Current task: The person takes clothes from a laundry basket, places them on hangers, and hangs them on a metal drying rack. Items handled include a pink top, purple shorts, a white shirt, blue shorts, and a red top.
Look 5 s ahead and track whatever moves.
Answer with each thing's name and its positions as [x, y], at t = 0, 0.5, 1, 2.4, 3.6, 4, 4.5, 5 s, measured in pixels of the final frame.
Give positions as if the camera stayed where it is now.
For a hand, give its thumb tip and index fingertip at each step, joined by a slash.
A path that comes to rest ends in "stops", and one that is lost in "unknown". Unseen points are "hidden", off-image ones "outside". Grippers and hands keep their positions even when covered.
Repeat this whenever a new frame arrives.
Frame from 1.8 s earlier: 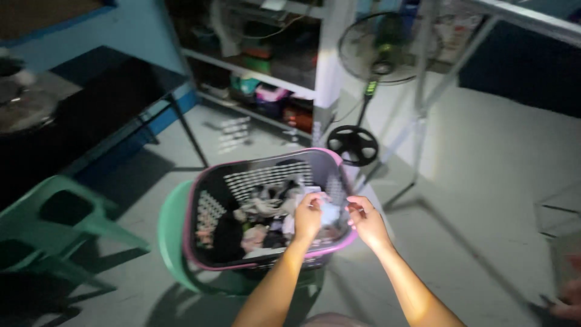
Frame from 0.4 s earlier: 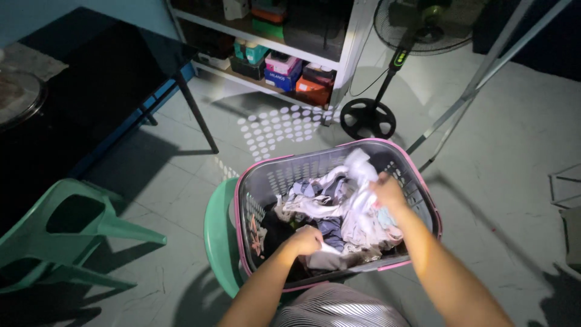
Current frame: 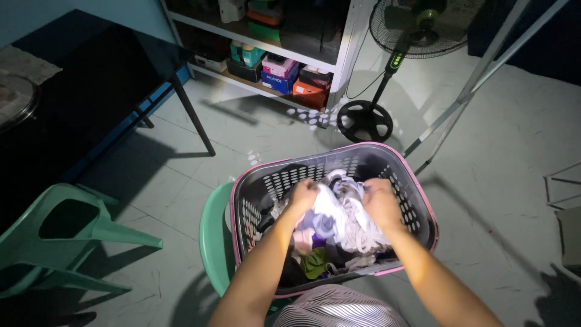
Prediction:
purple drawstring shorts: [319, 243] [319, 243] hidden [362, 213] [495, 149] outside outside [580, 320]
lime green garment: [314, 263] [314, 263] [312, 268] [308, 240] [339, 257] [339, 257] [339, 257] hidden
lavender blue garment: [320, 221] [327, 205] stops
white garment: [356, 223] [355, 228] [353, 230] [405, 238] stops
left hand: [319, 192]/[318, 188] [300, 208]/[298, 208] [307, 280]/[313, 248] [322, 220]/[329, 199] outside/[475, 9] [580, 183]/[559, 178] outside outside
right hand: [367, 193]/[367, 185] [360, 218]/[351, 207] [358, 212]/[367, 191] [387, 163]/[389, 163] outside outside outside outside

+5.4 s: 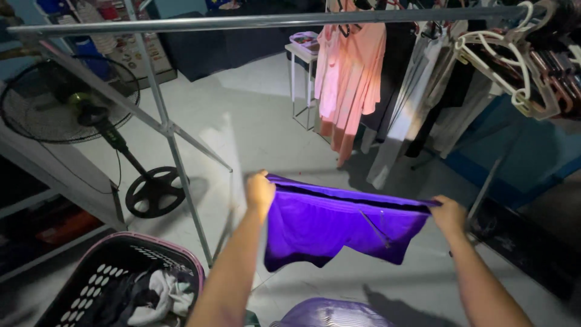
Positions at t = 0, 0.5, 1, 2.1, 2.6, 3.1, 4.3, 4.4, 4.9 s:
purple drawstring shorts: [340, 223] [359, 244] [374, 252] [383, 253] [370, 223] [406, 171] [415, 171] [414, 169] [452, 192]
left hand: [268, 182]/[267, 173] [382, 227]/[368, 184] [368, 219]/[367, 218] [339, 249]/[333, 240] [283, 174]/[283, 175] [333, 155]/[329, 137] [359, 125]/[366, 120] [358, 122]/[361, 126] [400, 128]/[395, 125]
right hand: [430, 205]/[430, 201] [376, 199]/[375, 190] [403, 226]/[410, 220] [425, 192]/[435, 173] [497, 233]/[497, 224] [485, 197]/[502, 176] [482, 191]/[516, 178] [495, 172]/[515, 172] [554, 164]/[556, 162]

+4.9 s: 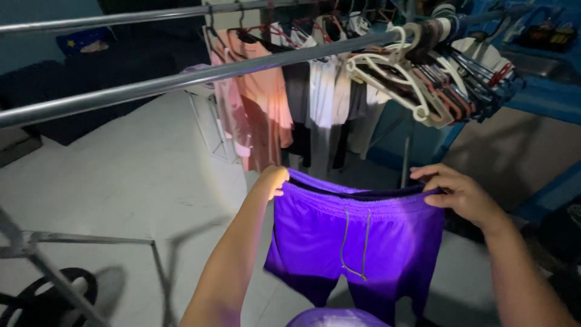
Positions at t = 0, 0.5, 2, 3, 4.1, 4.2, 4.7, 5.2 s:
purple drawstring shorts: [354, 241] [395, 205] [393, 157] [464, 259] [431, 242] [422, 242] [344, 228] [292, 203]
salmon pink plastic hanger: hidden [437, 84] [426, 66] [485, 192] [437, 186] [425, 190] [387, 184] [396, 202]
left hand: [288, 177]/[284, 172] [318, 144]/[313, 141] [366, 125]/[370, 122] [393, 179]/[395, 177] [378, 157]/[377, 167] [362, 157]/[355, 171] [327, 155]/[318, 167] [346, 167]/[333, 178]
right hand: [425, 200]/[426, 197] [451, 184]/[444, 176] [437, 88]/[441, 95] [580, 253]/[579, 251] [536, 229]/[537, 227] [519, 229]/[518, 228] [537, 251]/[547, 233] [397, 269]/[396, 266]

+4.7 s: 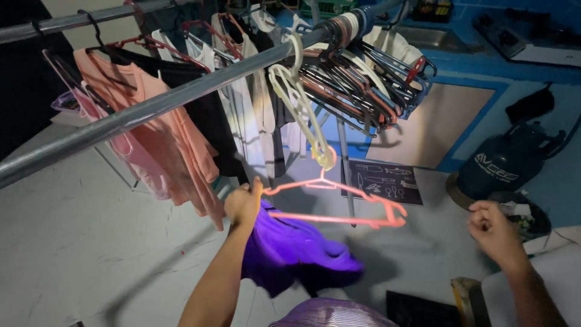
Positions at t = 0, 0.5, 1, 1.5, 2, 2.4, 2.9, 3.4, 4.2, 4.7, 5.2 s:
purple drawstring shorts: [295, 254] [235, 251] [324, 262] [347, 246] [341, 245] [346, 265] [339, 274] [347, 303] [225, 299] [151, 247] [104, 170]
salmon pink plastic hanger: [327, 198] [341, 221] [381, 213] [347, 201] [341, 199] [339, 210] [321, 216] [318, 231] [221, 226] [128, 191] [58, 95]
left hand: [258, 179]/[252, 193] [280, 192]/[269, 206] [301, 179]/[288, 199] [274, 184]/[266, 202] [268, 182]/[261, 199] [262, 189]/[261, 204] [226, 205]/[235, 216] [223, 229]/[237, 238] [142, 264]/[131, 243] [82, 206]/[73, 204] [111, 138]/[93, 131]
right hand: [467, 225]/[470, 206] [356, 275]/[354, 272] [351, 260]/[346, 251] [407, 227]/[413, 225] [404, 230]/[405, 225] [409, 216]/[404, 212] [390, 223]/[385, 216] [378, 234]/[382, 232] [289, 217]/[287, 204] [196, 186]/[197, 178] [126, 107]/[130, 101]

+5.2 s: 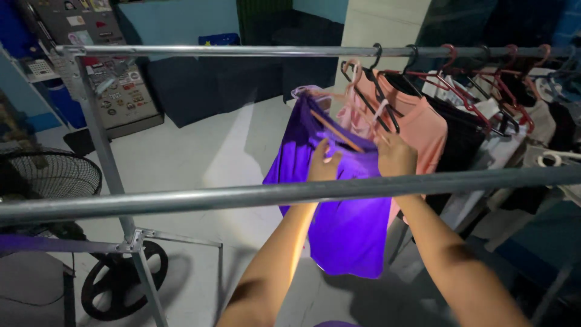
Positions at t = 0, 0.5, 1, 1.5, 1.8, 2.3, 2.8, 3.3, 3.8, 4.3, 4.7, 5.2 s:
purple drawstring shorts: [336, 186] [331, 141] [328, 143] [322, 142] [331, 162] [331, 162] hidden hidden hidden hidden hidden hidden
salmon pink plastic hanger: [343, 114] [338, 81] [332, 83] [332, 83] [332, 83] hidden hidden hidden hidden hidden hidden hidden
left hand: [339, 153]/[327, 140] [355, 124]/[348, 115] [357, 172]/[346, 156] [350, 232]/[347, 228] [339, 267]/[331, 259] outside outside outside outside outside outside outside
right hand: [377, 139]/[382, 134] [359, 99]/[362, 102] [348, 126]/[365, 115] [349, 236]/[351, 233] [357, 268]/[356, 258] outside/[318, 324] outside outside outside outside outside outside

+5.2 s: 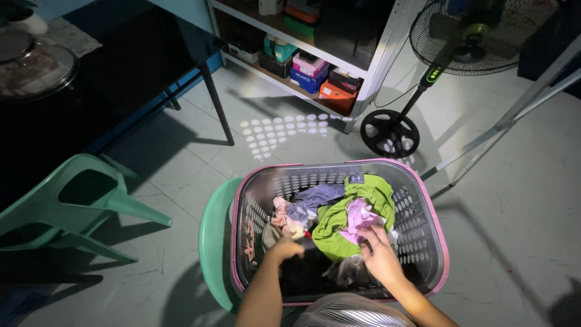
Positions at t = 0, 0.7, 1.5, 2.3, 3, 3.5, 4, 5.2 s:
dark gray garment: [304, 263] [421, 209] [404, 197] [404, 197] [404, 197] hidden hidden hidden
pale pink garment: [283, 214] [283, 214] [283, 214] [296, 199] [361, 180] [402, 207] [396, 222] hidden
beige garment: [271, 238] [279, 242] [288, 246] [298, 239] [304, 255] [308, 242] [316, 238] [464, 199]
red garment: [319, 226] [319, 226] [319, 226] [319, 226] [314, 188] [331, 183] [331, 183] hidden
left hand: [302, 253]/[297, 244] [334, 160]/[342, 155] [291, 225]/[280, 216] [309, 224]/[300, 226] [346, 207]/[348, 203] [395, 241]/[384, 225] [328, 230]/[324, 217] outside/[444, 14]
right hand: [362, 245]/[360, 231] [426, 208]/[413, 206] [382, 254]/[383, 256] [373, 261]/[370, 250] [378, 223]/[383, 216] [380, 240]/[381, 236] [354, 232]/[364, 205] [409, 222]/[406, 211]

